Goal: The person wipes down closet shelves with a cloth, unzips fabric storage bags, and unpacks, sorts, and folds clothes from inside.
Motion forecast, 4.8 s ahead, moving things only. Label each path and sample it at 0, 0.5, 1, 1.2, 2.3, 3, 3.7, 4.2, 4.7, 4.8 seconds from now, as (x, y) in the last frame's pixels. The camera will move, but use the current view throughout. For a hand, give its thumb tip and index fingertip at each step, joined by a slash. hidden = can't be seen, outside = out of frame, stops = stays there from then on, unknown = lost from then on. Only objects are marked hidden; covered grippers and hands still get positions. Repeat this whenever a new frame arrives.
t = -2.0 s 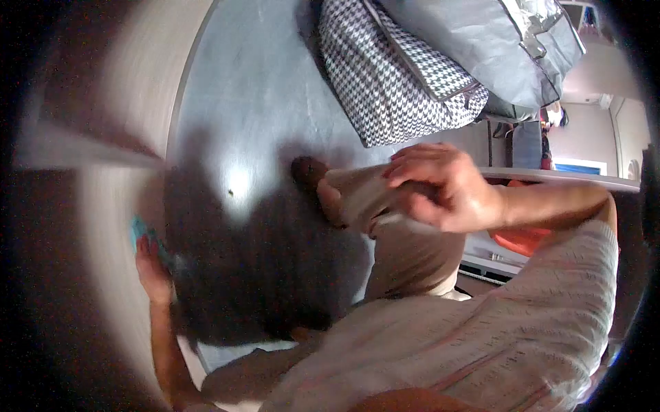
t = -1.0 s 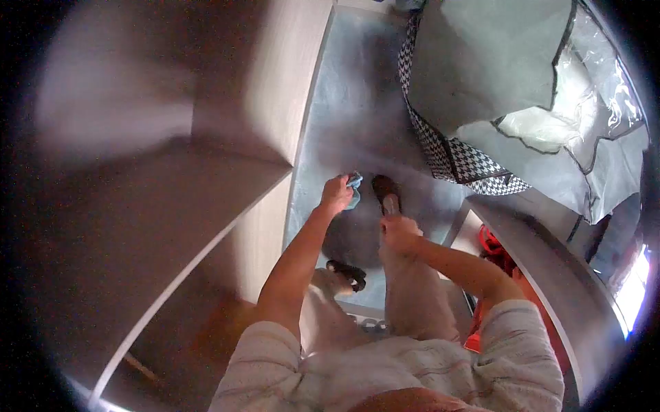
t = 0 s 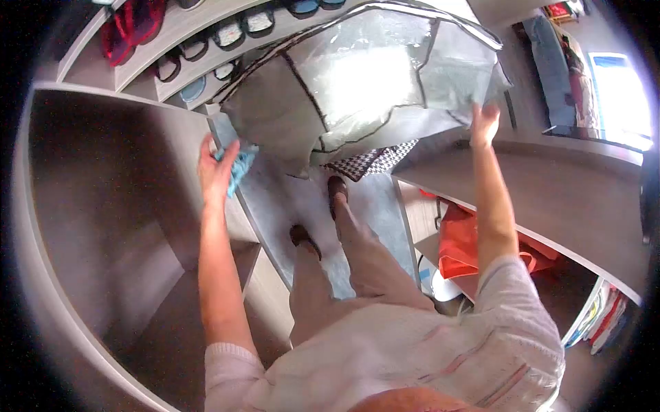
light blue cleaning cloth: (238, 167) (256, 152) (204, 176) (148, 189) (158, 240) (186, 195) (303, 162) (348, 152) (331, 158) (331, 158)
floppy gray storage bag with clear window: (361, 88) (368, 87) (337, 97) (287, 125) (187, 180) (192, 170) (229, 149) stops
large houndstooth storage bag: (371, 162) (371, 162) (371, 162) (371, 162) (371, 162) (371, 162) (333, 117) (354, 103) (354, 107) (350, 109)
left hand: (238, 144)/(218, 138) (249, 120)/(235, 147) (187, 146)/(190, 150) (129, 166)/(132, 169) (149, 237)/(145, 241) (180, 176)/(178, 178) (306, 149)/(307, 148) (375, 163)/(369, 154) (358, 171)/(358, 170) (359, 173)/(357, 171)
right hand: (472, 103)/(489, 104) (466, 76)/(487, 71) (445, 95)/(449, 99) (399, 146)/(398, 136) (221, 173)/(226, 172) (348, 190)/(350, 190) (388, 138)/(389, 141) (390, 151)/(387, 149) (383, 167)/(378, 168) (384, 169)/(380, 171)

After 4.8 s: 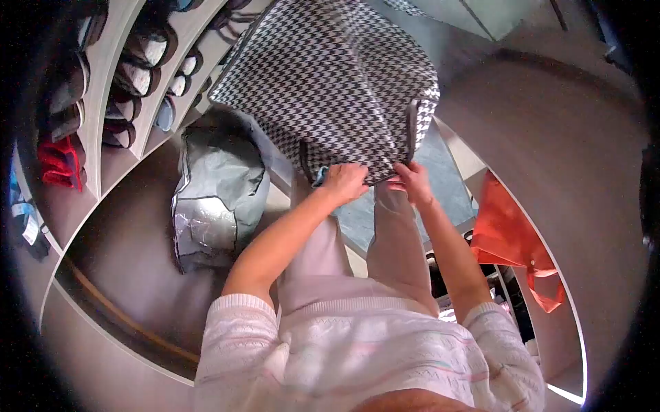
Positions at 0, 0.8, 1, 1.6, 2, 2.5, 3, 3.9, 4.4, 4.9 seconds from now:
light blue cleaning cloth: (322, 175) (213, 116) (218, 113) (249, 114) outside (468, 75) (509, 49) hidden outside outside
large houndstooth storage bag: (330, 88) (330, 104) (333, 90) (383, 63) stops
gray storage bag stuffed with white bedding: (474, 19) (474, 19) (474, 19) (474, 19) (474, 19) (474, 19) (474, 19) (474, 19) outside outside
left hand: (363, 183)/(360, 180) (204, 86)/(203, 86) (203, 86)/(199, 85) (242, 81)/(241, 69) outside (448, 69)/(447, 59) (487, 33)/(495, 24) unknown
right hand: (396, 164)/(393, 164) (425, 142)/(416, 145) (423, 138)/(418, 143) (473, 112)/(478, 105) (480, 80)/(478, 77) (440, 134)/(438, 131) (444, 126)/(442, 125) (455, 111)/(454, 109) unknown

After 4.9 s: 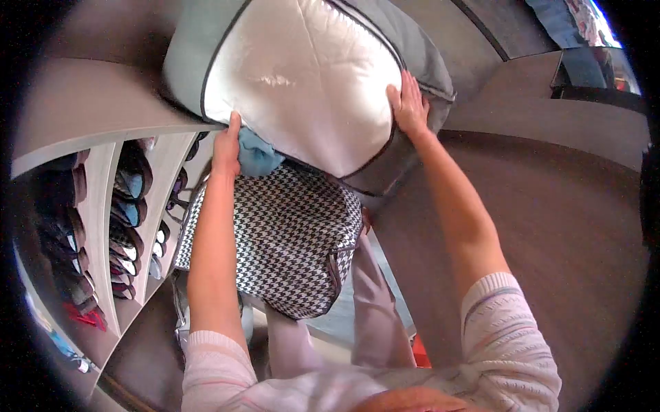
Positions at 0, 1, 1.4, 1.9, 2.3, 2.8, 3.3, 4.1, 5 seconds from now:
light blue cleaning cloth: (257, 154) (193, 83) (191, 110) (276, 280) (293, 296) (258, 334) (236, 358) (248, 362) hidden
gray storage bag stuffed with white bedding: (307, 88) (318, 98) (314, 103) (282, 167) (289, 184) (251, 255) (194, 343) (258, 248) (226, 305)
left hand: (235, 111)/(247, 122) (281, 15)/(255, 9) (266, 37)/(262, 39) (369, 278)/(368, 275) (360, 298)/(360, 294) (324, 327)/(329, 322) (262, 369)/(257, 360) (238, 352)/(235, 351) (191, 333)/(200, 335)

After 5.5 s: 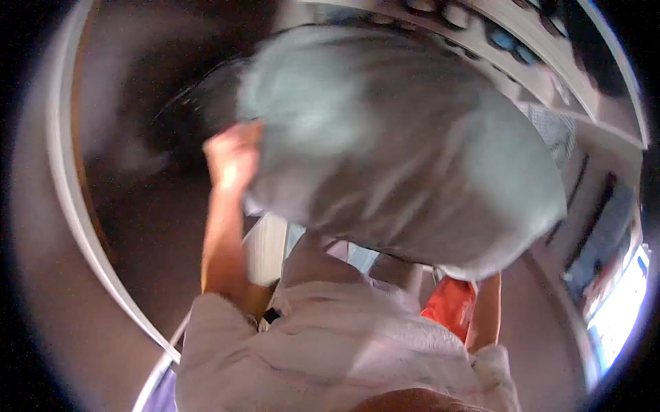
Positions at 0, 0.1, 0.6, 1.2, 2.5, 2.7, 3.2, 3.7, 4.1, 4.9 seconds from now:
light blue cleaning cloth: hidden hidden (152, 180) (162, 127) (375, 146) (379, 161) (381, 167) (369, 137) (346, 53) (394, 59)
large houndstooth storage bag: (411, 122) (411, 122) (411, 122) (411, 122) (414, 141) (415, 139) (422, 142) (429, 137) (434, 133) (450, 135)
gray storage bag stuffed with white bedding: (397, 149) (361, 141) (231, 101) (228, 92) (266, 77) stops
left hand: (254, 128)/(253, 128) (189, 141)/(194, 132) (170, 126)/(165, 122) (190, 62)/(188, 57) (420, 181)/(419, 178) (429, 178)/(426, 171) (427, 180)/(424, 179) (389, 120)/(386, 120) (405, 59)/(406, 44) (443, 57)/(436, 55)
right hand: (491, 221)/(484, 219) (468, 199)/(461, 198) (253, 88)/(260, 78) (438, 195)/(437, 195) (470, 196)/(463, 196) (468, 198)/(462, 195) (444, 200)/(439, 199) (441, 229)/(439, 228) (437, 227)/(434, 226) (443, 222)/(436, 224)

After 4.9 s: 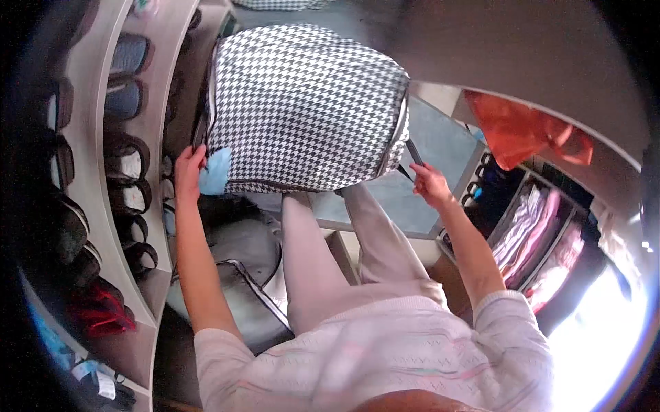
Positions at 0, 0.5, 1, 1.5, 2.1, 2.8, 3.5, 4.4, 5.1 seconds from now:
light blue cleaning cloth: (216, 171) (207, 156) (190, 139) (172, 118) (175, 106) (179, 92) (179, 92) hidden hidden
large houndstooth storage bag: (307, 108) (301, 109) (297, 112) (297, 106) (276, 109) (280, 116) (289, 130) (288, 116) (285, 125)
left hand: (203, 145)/(202, 157) (189, 138)/(190, 144) (166, 125)/(165, 122) (150, 103)/(151, 98) (175, 79)/(177, 74) (230, 38)/(230, 27) (184, 159)/(176, 151) (207, 124)/(205, 111) (337, 204)/(341, 204)
right hand: (415, 167)/(415, 171) (415, 173)/(414, 175) (411, 187)/(411, 189) (395, 162)/(405, 153) (243, 12)/(253, 7) (239, 18)/(245, 12) (259, 134)/(262, 129) (380, 184)/(380, 180) (343, 212)/(341, 207)

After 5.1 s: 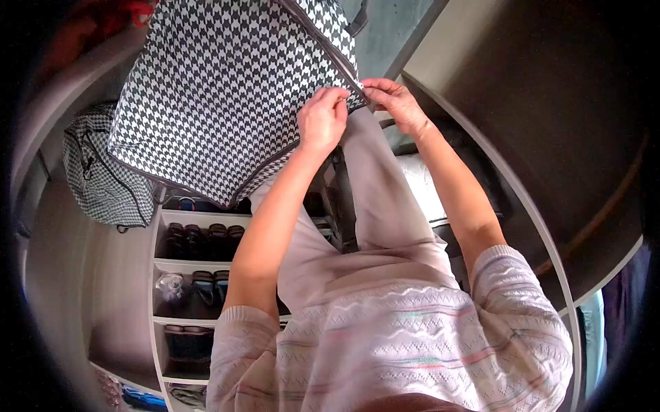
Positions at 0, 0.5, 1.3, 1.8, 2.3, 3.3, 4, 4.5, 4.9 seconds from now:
large houndstooth storage bag: (232, 93) (227, 96) (234, 94) (233, 99) (230, 101) (226, 98) (224, 107) (225, 107) (232, 119)
left hand: (341, 101)/(345, 95) (359, 92)/(361, 89) (356, 69)/(360, 69) (354, 75)/(359, 74) (346, 82)/(353, 75) (339, 76)/(337, 74) (351, 77)/(345, 80) (344, 86)/(335, 84) (361, 149)/(361, 151)
right hand: (368, 93)/(363, 86) (365, 95)/(363, 95) (375, 112)/(374, 113) (364, 125)/(363, 121) (350, 107)/(358, 106) (353, 110)/(362, 109) (357, 119)/(363, 112) (358, 121)/(361, 118) (348, 111)/(349, 119)

